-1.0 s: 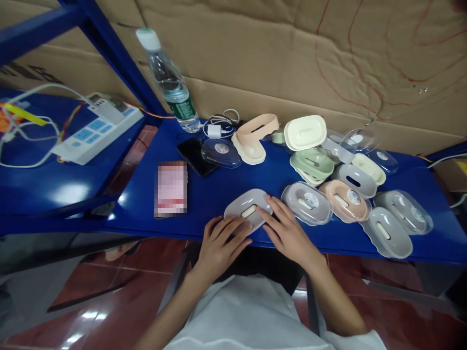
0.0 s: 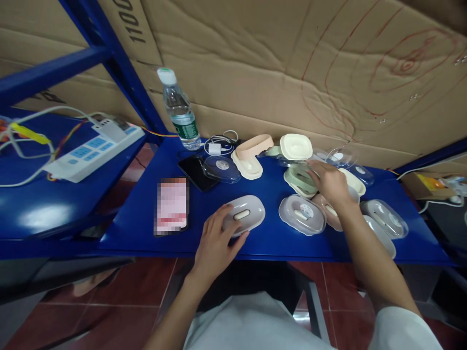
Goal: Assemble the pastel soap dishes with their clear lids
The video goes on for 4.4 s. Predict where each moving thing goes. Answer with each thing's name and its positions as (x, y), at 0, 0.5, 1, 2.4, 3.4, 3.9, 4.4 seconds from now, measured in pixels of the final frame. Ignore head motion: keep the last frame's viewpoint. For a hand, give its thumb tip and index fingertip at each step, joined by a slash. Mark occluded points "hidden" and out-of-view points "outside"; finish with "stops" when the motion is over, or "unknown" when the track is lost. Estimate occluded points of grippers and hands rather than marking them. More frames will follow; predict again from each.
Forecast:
grey soap dish tray: (243, 214) (246, 218) (246, 224) (247, 217) (249, 217) (252, 219) (252, 221)
clear lid with sticker: (303, 175) (264, 185) (247, 213) (247, 214) (249, 214) (253, 217) (253, 218)
grey soap dish with clear lid: (302, 214) (302, 214) (302, 214) (302, 214) (309, 232) (371, 230) (425, 228)
green soap dish tray: (300, 179) (286, 194) (294, 191) stops
cream soap dish base: (298, 190) (280, 200) (294, 192) stops
left hand: (243, 230)/(242, 226) (242, 233)/(237, 212) (241, 237)/(232, 207) (242, 237)/(239, 214) (244, 235)/(236, 215) stops
right hand: (308, 171)/(306, 163) (283, 190)/(279, 181) (271, 228)/(259, 218) (260, 234)/(250, 213) (302, 250)/(311, 231) unknown

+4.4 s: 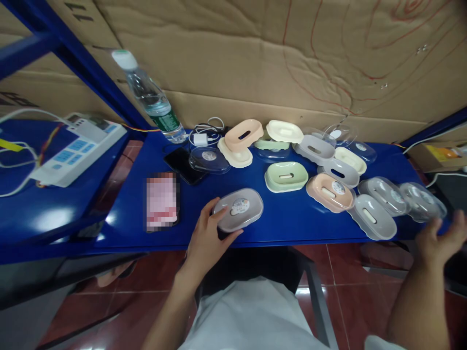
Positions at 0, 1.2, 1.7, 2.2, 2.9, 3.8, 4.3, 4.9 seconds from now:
grey soap dish tray: (239, 210) (353, 228) (378, 191) (396, 164) stops
clear lid with sticker: (239, 207) (355, 224) (379, 189) (396, 162) stops
green soap dish tray: (286, 177) (286, 177) (286, 177) (286, 173) (266, 173) (274, 170) (250, 193) (246, 194)
cream soap dish base: (286, 177) (286, 177) (286, 177) (286, 177) (265, 201) (249, 210) (248, 211) (246, 195)
left hand: (237, 227)/(226, 207) (287, 267)/(288, 223) (250, 221)/(253, 208) (279, 199)/(282, 186) (262, 183)/(261, 181) (239, 227)/(241, 219) (239, 218)/(227, 187) (240, 213)/(241, 199)

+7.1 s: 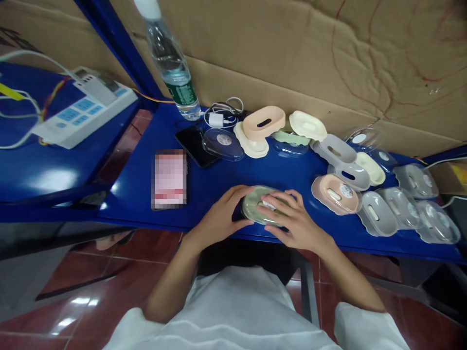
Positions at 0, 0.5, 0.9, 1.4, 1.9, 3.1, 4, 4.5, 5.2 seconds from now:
green soap dish tray: (264, 207) (266, 206) (251, 211) (215, 182) stops
clear lid with sticker: (264, 204) (266, 203) (251, 207) (215, 177) stops
green soap dish tray: (290, 138) (290, 138) (290, 138) (290, 138) (286, 136) (260, 197) (267, 210) (269, 215) (264, 208)
cream soap dish base: (251, 145) (251, 145) (251, 145) (251, 145) (251, 145) (251, 145) (243, 140) (263, 189) (273, 226)
left hand: (253, 218)/(255, 189) (252, 218)/(259, 190) (238, 229)/(235, 206) (221, 207)/(225, 198) (250, 212)/(257, 210) (256, 218)/(260, 213) (260, 228)/(267, 219) (250, 235)/(257, 220) (264, 232)/(267, 219)
right hand: (266, 225)/(254, 209) (264, 226)/(255, 209) (281, 198)/(271, 182) (287, 165)/(284, 152) (290, 147)/(295, 126) (267, 214)/(259, 202) (255, 154)/(250, 148) (284, 223)/(282, 218) (280, 230)/(280, 206)

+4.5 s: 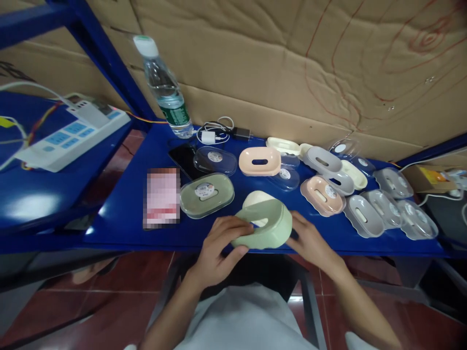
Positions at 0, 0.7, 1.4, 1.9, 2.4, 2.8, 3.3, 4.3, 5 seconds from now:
green soap dish tray: (264, 225) (261, 218) (250, 223) (237, 214) (241, 217) (254, 216) (256, 219) stops
cream soap dish base: (257, 199) (268, 236) (249, 223) (236, 214) (240, 216) (254, 215) hidden hidden hidden
clear lid with sticker: (285, 176) (285, 176) (285, 176) (285, 176) (285, 176) (280, 192) (258, 219) stops
left hand: (246, 246)/(253, 231) (260, 243)/(263, 229) (243, 244)/(249, 239) (234, 234)/(237, 229) (233, 238)/(240, 234) (242, 234)/(248, 222) (245, 236)/(245, 206) (246, 238)/(248, 208) (257, 243)/(263, 226)
right hand: (280, 232)/(277, 227) (276, 239)/(275, 215) (277, 238)/(275, 218) (275, 222)/(267, 211) (278, 182)/(281, 165) (285, 197)/(281, 185) (261, 238)/(250, 228) (264, 240)/(257, 224) (268, 241)/(264, 223)

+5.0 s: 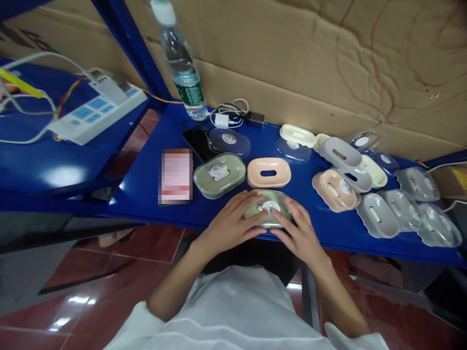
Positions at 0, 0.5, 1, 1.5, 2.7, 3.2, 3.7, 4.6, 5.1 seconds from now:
green soap dish tray: (267, 209) (265, 209) (254, 215) (263, 166) (264, 143) stops
clear lid with sticker: (269, 207) (267, 207) (256, 212) (264, 162) (265, 138) stops
peach soap dish tray: (269, 173) (269, 173) (278, 182) (297, 205) (253, 201) (259, 197) (275, 199) (271, 203) (266, 199)
cream soap dish base: (298, 135) (298, 135) (298, 135) (298, 135) (300, 137) (292, 200) (282, 215) (270, 203) (266, 198)
left hand: (264, 230)/(271, 215) (262, 227)/(268, 214) (248, 234)/(255, 221) (267, 187)/(271, 168) (249, 217)/(254, 212) (248, 218)/(258, 214) (271, 213)/(276, 208) (258, 220)/(272, 213) (254, 214)/(267, 209)
right hand: (274, 230)/(273, 212) (275, 230)/(274, 209) (286, 208)/(282, 194) (298, 232)/(291, 224) (295, 139)/(292, 140) (278, 223)/(271, 218) (289, 222)/(292, 202) (284, 222)/(280, 211) (291, 184)/(291, 165)

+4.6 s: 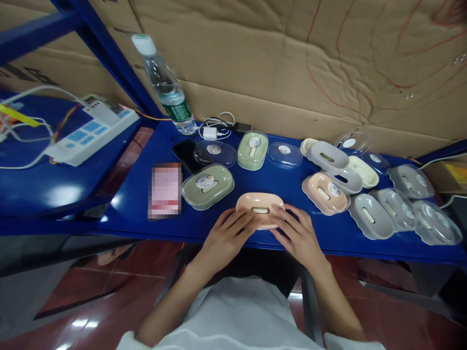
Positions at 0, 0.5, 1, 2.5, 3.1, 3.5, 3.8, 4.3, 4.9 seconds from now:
peach soap dish tray: (260, 210) (253, 207) (250, 206) (248, 204) (250, 203) (249, 202) (253, 202) (277, 164) (279, 153)
cream soap dish base: (260, 210) (254, 206) (252, 205) hidden hidden hidden hidden hidden hidden
clear lid with sticker: (285, 154) (285, 154) (282, 156) (248, 199) (249, 199) (249, 198) (253, 198) (279, 159) (280, 148)
left hand: (247, 229)/(260, 221) (243, 223)/(255, 217) (241, 223)/(252, 216) (243, 220)/(242, 201) (241, 219)/(240, 205) (242, 219)/(241, 204) (242, 220)/(244, 203) (238, 218)/(243, 206) (207, 180)/(224, 173)
right hand: (275, 229)/(269, 218) (279, 190)/(278, 171) (271, 182)/(277, 163) (254, 221)/(245, 206) (256, 221)/(242, 209) (255, 221)/(244, 207) (262, 220)/(253, 206) (276, 188)/(279, 173) (331, 167)/(332, 159)

